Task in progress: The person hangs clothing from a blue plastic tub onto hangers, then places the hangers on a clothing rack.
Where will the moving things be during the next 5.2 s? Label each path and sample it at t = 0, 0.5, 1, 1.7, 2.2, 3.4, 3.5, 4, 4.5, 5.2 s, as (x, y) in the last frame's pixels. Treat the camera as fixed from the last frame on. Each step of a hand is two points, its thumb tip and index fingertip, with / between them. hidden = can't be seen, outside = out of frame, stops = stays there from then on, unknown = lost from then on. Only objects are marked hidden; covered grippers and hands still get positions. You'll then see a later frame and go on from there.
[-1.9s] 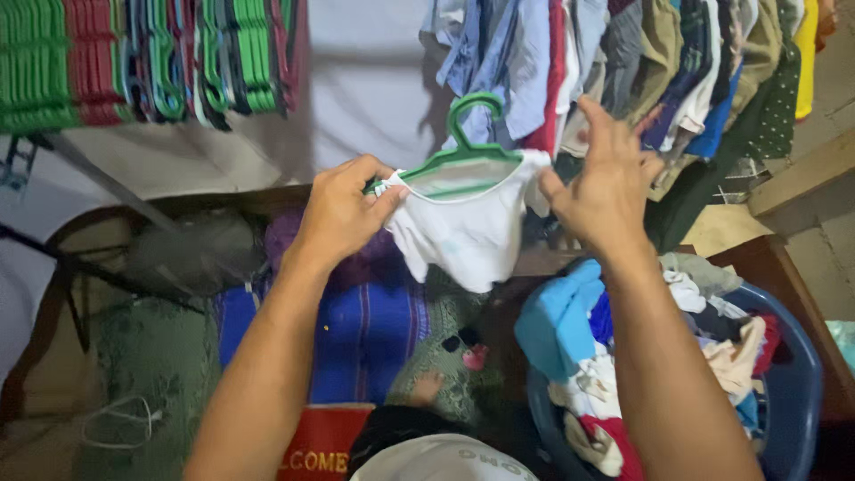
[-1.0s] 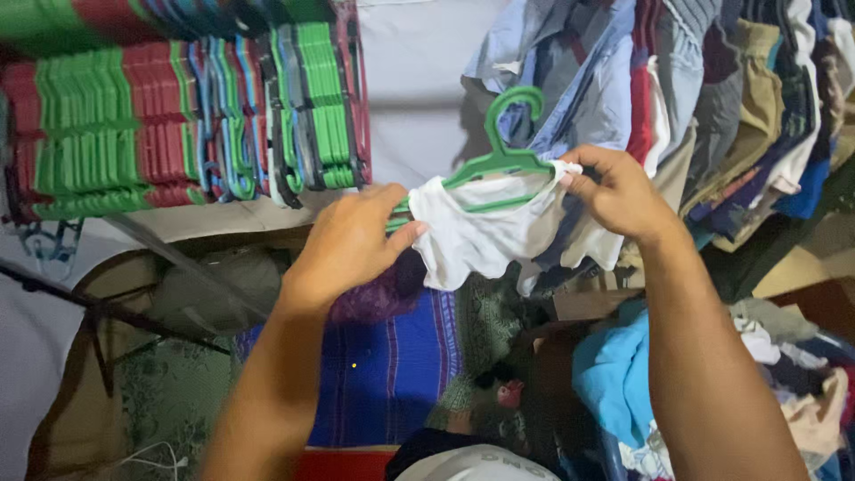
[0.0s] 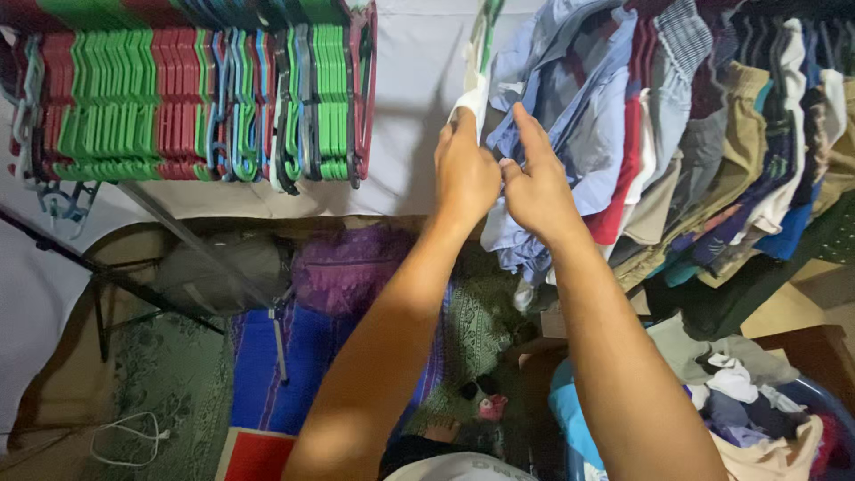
white sleeveless baby top: (472, 87) (522, 105) (547, 93) (542, 126) stops
green plastic hanger: (486, 33) (576, 44) (609, 42) (688, 157) stops
maroon plastic hanger: (367, 94) (367, 94) (367, 94) (375, 75) (393, 69) (733, 305) (766, 349) (810, 438) outside outside
peach shirt with purple collar: (775, 454) (775, 454) (775, 454) (775, 454) (775, 454) (775, 454) (775, 454) (718, 407) (784, 394) outside
left hand: (476, 149)/(463, 104) (569, 141)/(558, 92) (606, 137)/(590, 94) (369, 163)/(355, 134) (361, 163)/(352, 139) (681, 344)/(681, 338) (693, 372)/(691, 359) (655, 419)/(669, 389) (766, 380)/(771, 375) (824, 418)/outside
right hand: (507, 164)/(521, 108) (585, 175)/(601, 113) (616, 165)/(629, 115) (375, 141)/(377, 134) (372, 132)/(369, 134) (696, 354)/(691, 339) (743, 383)/(736, 367) (780, 463)/(780, 448) outside/(814, 473) outside

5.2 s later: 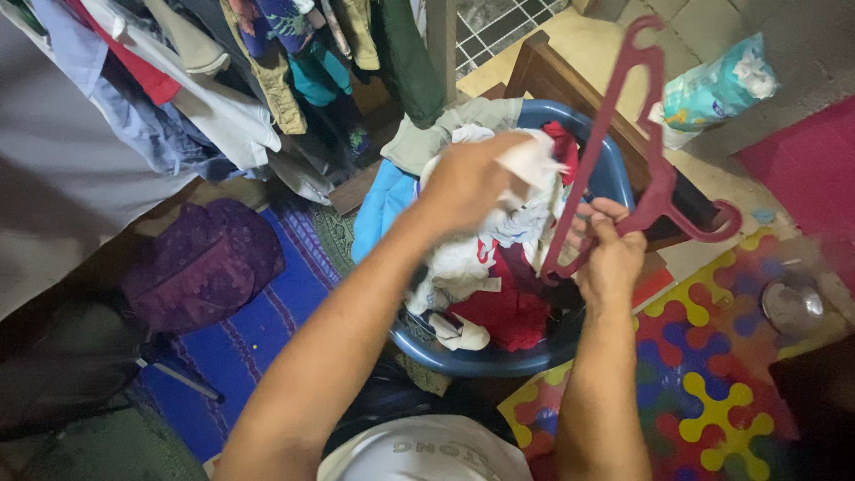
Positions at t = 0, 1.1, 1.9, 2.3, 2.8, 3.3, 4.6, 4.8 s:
maroon plastic hanger: (641, 167) (567, 193) (526, 148) (478, 158) (450, 109) (376, 138) outside outside
peach shirt with purple collar: (524, 167) (492, 205) (389, 217) (354, 228) (363, 247) (385, 210) (77, 266) (60, 246)
left hand: (511, 176)/(533, 149) (425, 158)/(425, 155) (372, 120)/(363, 105) (423, 126)/(399, 115) (413, 130)/(386, 110) (310, 182)/(295, 163) outside outside
right hand: (598, 215)/(598, 203) (611, 217)/(600, 207) (595, 176)/(568, 164) (528, 164)/(503, 157) (452, 196)/(475, 194) (505, 154)/(502, 153) (148, 166)/(172, 150) (68, 155)/(89, 132)

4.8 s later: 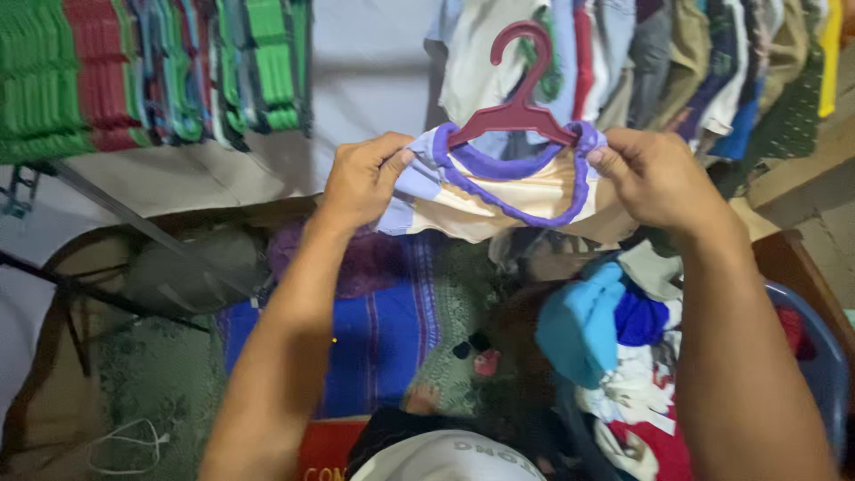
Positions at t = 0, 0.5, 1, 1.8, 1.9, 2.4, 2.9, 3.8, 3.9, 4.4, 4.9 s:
maroon plastic hanger: (514, 118) (526, 80) (477, 98) (459, 36) (447, 29) outside outside outside outside outside hidden
peach shirt with purple collar: (505, 198) (496, 163) (473, 158) (442, 46) (455, 43) (472, 63) (506, 67) (508, 55) stops
black plastic hanger: hidden (311, 59) (311, 59) (311, 59) (311, 59) (311, 59) (311, 59) (311, 59) (311, 59) (315, 37) (396, 70)
left hand: (413, 153)/(416, 144) (359, 146)/(361, 163) (400, 143)/(368, 98) (484, 73)/(469, 72) (471, 54)/(464, 48) (478, 30)/outside outside (456, 54)/(439, 40) (414, 87)/(410, 74) (366, 151)/(367, 144) (361, 121)/(388, 118)
right hand: (589, 155)/(590, 146) (574, 132)/(564, 135) (540, 123)/(548, 122) (472, 113)/(483, 106) (457, 111)/(463, 89) (430, 226)/(429, 219) (443, 261)/(440, 256) (343, 141)/(341, 144) (327, 107)/(327, 110) (304, 76)/(305, 86) (407, 135)/(400, 139)

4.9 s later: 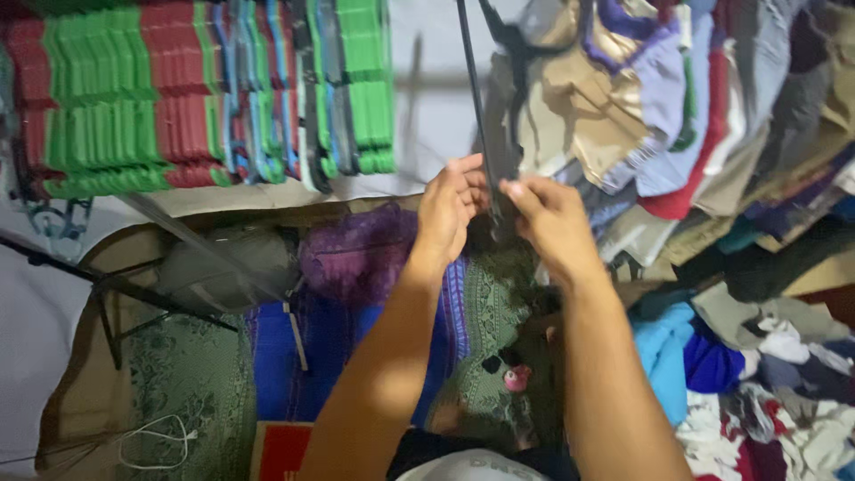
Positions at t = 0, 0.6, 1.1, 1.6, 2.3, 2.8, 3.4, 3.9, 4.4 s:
black plastic hanger: (494, 107) (789, 304) outside outside outside outside hidden hidden (798, 356)
red T-shirt: hidden (634, 468) (634, 468) (675, 470) (814, 415) outside outside (777, 399) (785, 439)
left hand: (455, 165)/(482, 160) (732, 365)/(734, 362) (753, 435)/(747, 431) (742, 463)/(734, 455) outside outside outside (706, 351)/(700, 323) (663, 407)/(673, 385)
right hand: (512, 190)/(502, 192) (739, 369)/(738, 342) outside outside outside outside outside outside (749, 369)/(743, 357)

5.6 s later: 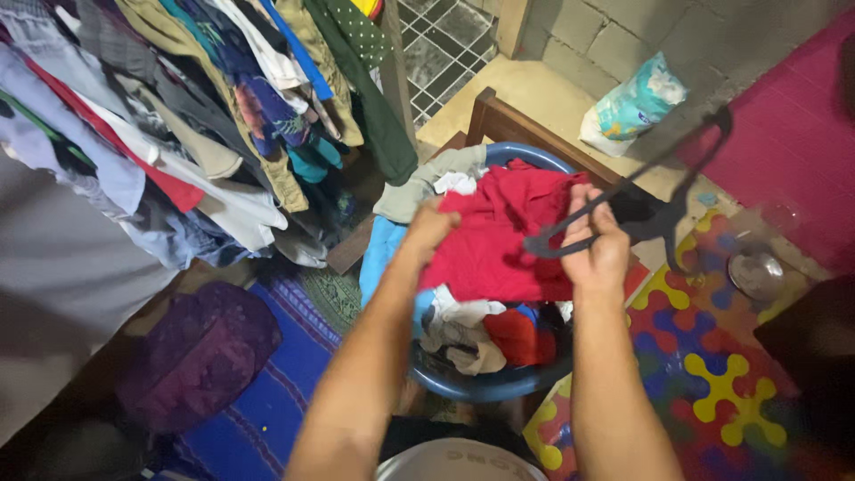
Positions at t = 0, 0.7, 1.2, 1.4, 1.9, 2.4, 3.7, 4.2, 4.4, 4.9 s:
black plastic hanger: (648, 200) (610, 153) (576, 114) (561, 100) (541, 108) (507, 132) (545, 180) (486, 142) (448, 159) (299, 235)
red T-shirt: (505, 238) (446, 244) (462, 267) (453, 259) (456, 240) (457, 240) (461, 242) (422, 231) (400, 235) (303, 282)
left hand: (458, 220)/(466, 206) (502, 173)/(453, 192) (457, 182)/(455, 166) (458, 186)/(463, 176) (458, 191)/(453, 171) (432, 205)/(460, 172) (487, 179)/(465, 144) (427, 174)/(383, 175) (391, 186)/(346, 182) (230, 279)/(175, 285)
right hand: (604, 205)/(596, 193) (570, 234)/(566, 198) (510, 201)/(529, 161) (505, 196)/(530, 155) (504, 181)/(523, 158) (512, 207)/(534, 164) (531, 233)/(539, 216) (470, 189)/(464, 186) (444, 184)/(435, 169) (324, 238)/(324, 235)

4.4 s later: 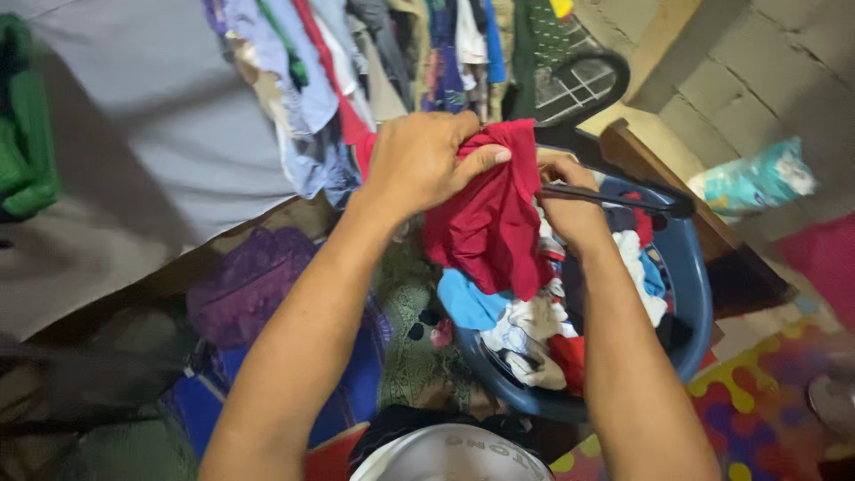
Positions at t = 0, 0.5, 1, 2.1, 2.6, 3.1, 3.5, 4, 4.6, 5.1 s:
black plastic hanger: (568, 147) (427, 171) (239, 215) (247, 211) (325, 132) (316, 163) (263, 131) (195, 97) outside outside
red T-shirt: (488, 214) (399, 225) (270, 272) (292, 275) (349, 248) (373, 241) (319, 235) (285, 199) (231, 180) (260, 118)
left hand: (508, 158)/(465, 146) (361, 192)/(313, 187) (154, 284)/(117, 302) (193, 275)/(177, 281) (176, 249)/(136, 254) (278, 217)/(257, 218) (219, 178)/(203, 176) (195, 128)/(122, 91) (176, 61)/(145, 20) (244, 43)/outside
right hand: (537, 183)/(532, 167) (413, 201)/(413, 199) (382, 178)/(381, 176) (331, 199)/(346, 179) (411, 137)/(415, 138) (406, 166)/(408, 148) (385, 156)/(389, 128) (291, 151)/(311, 160) (190, 90)/(198, 83) (235, 70)/(223, 16)

